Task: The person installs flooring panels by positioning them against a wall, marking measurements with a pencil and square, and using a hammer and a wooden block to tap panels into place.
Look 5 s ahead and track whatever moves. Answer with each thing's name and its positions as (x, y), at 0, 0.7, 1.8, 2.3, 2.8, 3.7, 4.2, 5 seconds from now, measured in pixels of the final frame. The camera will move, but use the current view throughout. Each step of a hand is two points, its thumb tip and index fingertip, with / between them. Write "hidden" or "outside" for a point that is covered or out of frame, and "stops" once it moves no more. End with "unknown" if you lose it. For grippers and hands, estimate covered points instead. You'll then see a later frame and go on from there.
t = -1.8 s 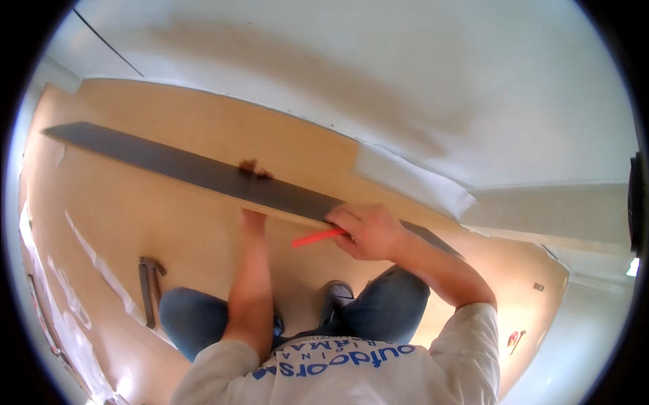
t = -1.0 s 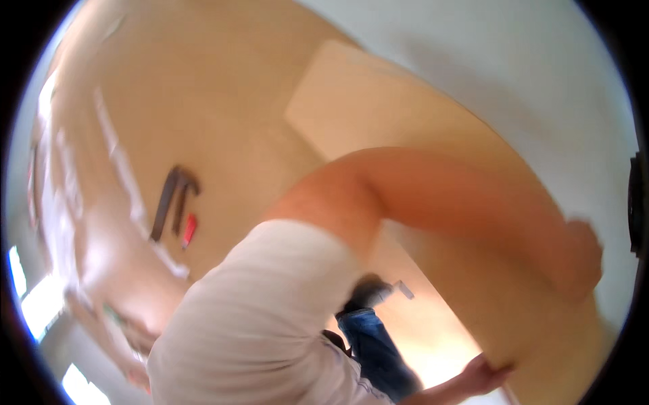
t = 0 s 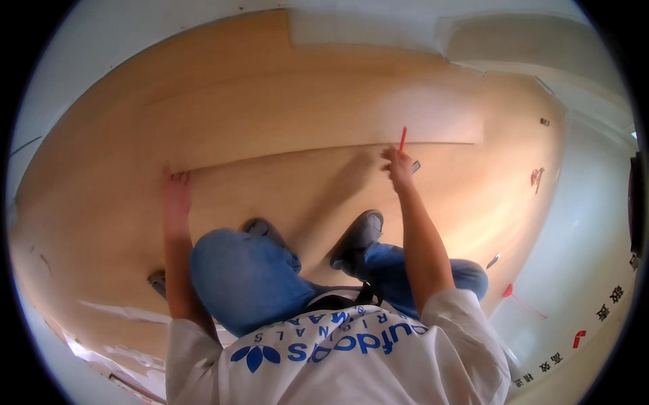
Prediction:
light wood flooring plank: (324, 109) (346, 113) (346, 113) (346, 113) (346, 113) (346, 113) (386, 117) (413, 114)
red pencil: (403, 143) (368, 175) (376, 190) (369, 148) (352, 93) (482, 213) (411, 190) (358, 175)
metal try square: (416, 167) (395, 160) (337, 116) (335, 114) (335, 111) (324, 161) (325, 186) (325, 186)
left hand: (170, 169)/(177, 158) (297, 135)/(297, 127) (320, 159)/(335, 140) (321, 158)/(336, 136) (321, 157)/(336, 130) (296, 199)/(302, 190) (176, 142)/(156, 133) (293, 157)/(290, 130)
right hand: (397, 148)/(395, 156) (358, 173)/(366, 165) (368, 185)/(363, 183) (366, 139)/(363, 135) (349, 89)/(349, 80) (470, 236)/(496, 188) (587, 299)/(618, 274) (347, 188)/(347, 170)

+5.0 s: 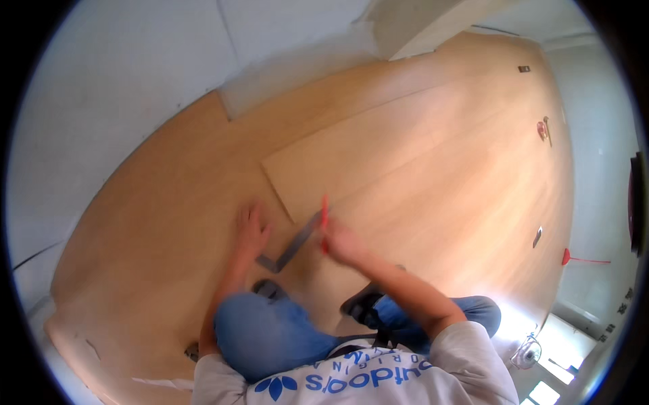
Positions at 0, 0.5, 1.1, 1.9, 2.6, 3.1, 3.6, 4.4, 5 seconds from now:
light wood flooring plank: (373, 140) (373, 140) (380, 137) (403, 138) stops
red pencil: (324, 223) (295, 239) (331, 192) (384, 170) (348, 158) (409, 164) (383, 94) stops
metal try square: (295, 245) (295, 245) (295, 245) (290, 185) (349, 131) (396, 148) (361, 73) stops
white foam underlay sheet: (294, 73) (294, 73) (294, 73) (294, 73) (294, 73) (283, 88) (284, 83) (287, 75) (287, 75)
left hand: (264, 227)/(251, 204) (201, 245)/(200, 239) (212, 207)/(203, 189) (264, 176)/(272, 172) (295, 173)/(303, 159) (344, 68)/(346, 57) (340, 58)/(336, 46) (352, 67)/(345, 55) (351, 68)/(345, 56)
right hand: (319, 240)/(312, 222) (305, 254)/(297, 245) (339, 219)/(331, 206) (365, 185)/(375, 162) (328, 154)/(343, 143) (386, 163)/(399, 151) (366, 97)/(372, 85) stops

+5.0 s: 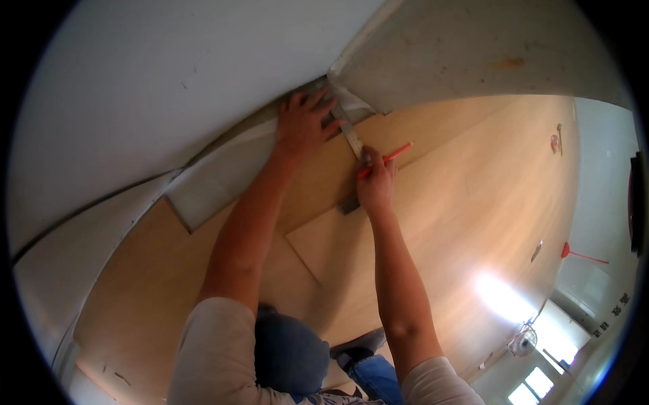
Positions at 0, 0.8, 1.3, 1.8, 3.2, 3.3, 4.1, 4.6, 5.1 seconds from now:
red pencil: (385, 160) (386, 159) (385, 159) (386, 159) (419, 258) (419, 257) (431, 236) stops
metal try square: (354, 142) (354, 143) (355, 144) (356, 142) (402, 227) (400, 227) (418, 218) stops
left hand: (339, 123)/(331, 100) (340, 123)/(330, 100) (341, 121)/(331, 99) (341, 121)/(332, 99) (282, 224)/(293, 201) (282, 225)/(293, 203) (391, 210)/(409, 201) stops
right hand: (361, 166)/(367, 148) (363, 167)/(367, 148) (364, 164)/(367, 147) (363, 164)/(368, 147) (400, 254)/(410, 246) (399, 255)/(409, 246) (412, 236)/(420, 228) stops

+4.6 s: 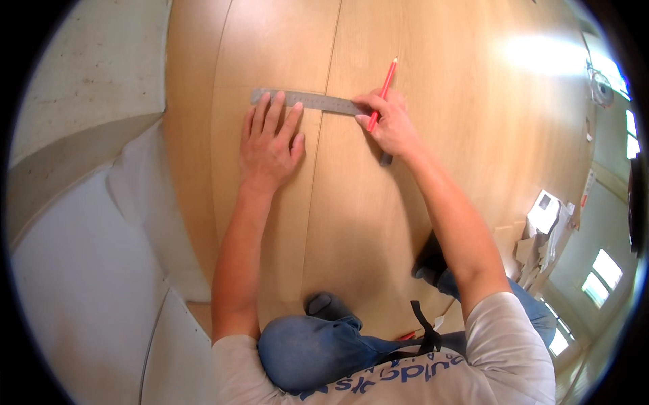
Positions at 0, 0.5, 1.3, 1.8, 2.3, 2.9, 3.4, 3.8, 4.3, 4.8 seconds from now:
red pencil: (382, 95) (383, 94) (366, 72) (271, 56) (261, 63) (434, 121) (328, 223) (256, 287) (260, 289) (254, 292)
metal try square: (333, 104) (332, 103) (332, 105) (336, 107) (335, 107) (399, 103) (297, 211) (238, 292) (240, 300) (235, 301)
left hand: (296, 134)/(298, 106) (295, 135)/(299, 105) (299, 133)/(301, 106) (303, 133)/(301, 105) (305, 132)/(304, 104) (286, 224)/(277, 208) (278, 279)/(263, 267) (204, 303)/(195, 301) (206, 296)/(192, 299) (202, 295)/(190, 298)
right hand: (362, 119)/(359, 102) (362, 119)/(360, 102) (346, 88)/(338, 64) (256, 69)/(268, 64) (251, 73)/(260, 70) (421, 133)/(415, 113) (335, 238)/(309, 225) (281, 300)/(252, 292) (279, 303)/(254, 291) (271, 303)/(250, 294)

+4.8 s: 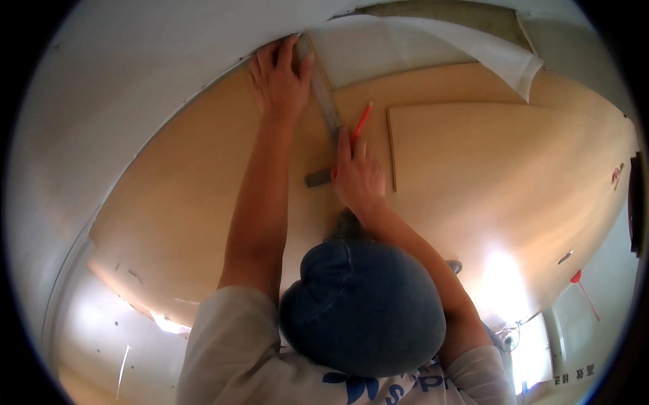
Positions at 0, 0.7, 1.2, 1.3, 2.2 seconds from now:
red pencil: (355, 135) (355, 133) (362, 129) (375, 140) (442, 214)
metal try square: (330, 111) (330, 107) (336, 116) (342, 124) (439, 184)
left hand: (311, 57)/(297, 38) (312, 54)/(296, 40) (300, 52)/(290, 39) (296, 72)/(288, 57) (419, 170)/(444, 160)
right hand: (344, 162)/(349, 130) (346, 158)/(349, 128) (353, 166)/(355, 136) (367, 180)/(368, 149) (428, 230)/(443, 206)

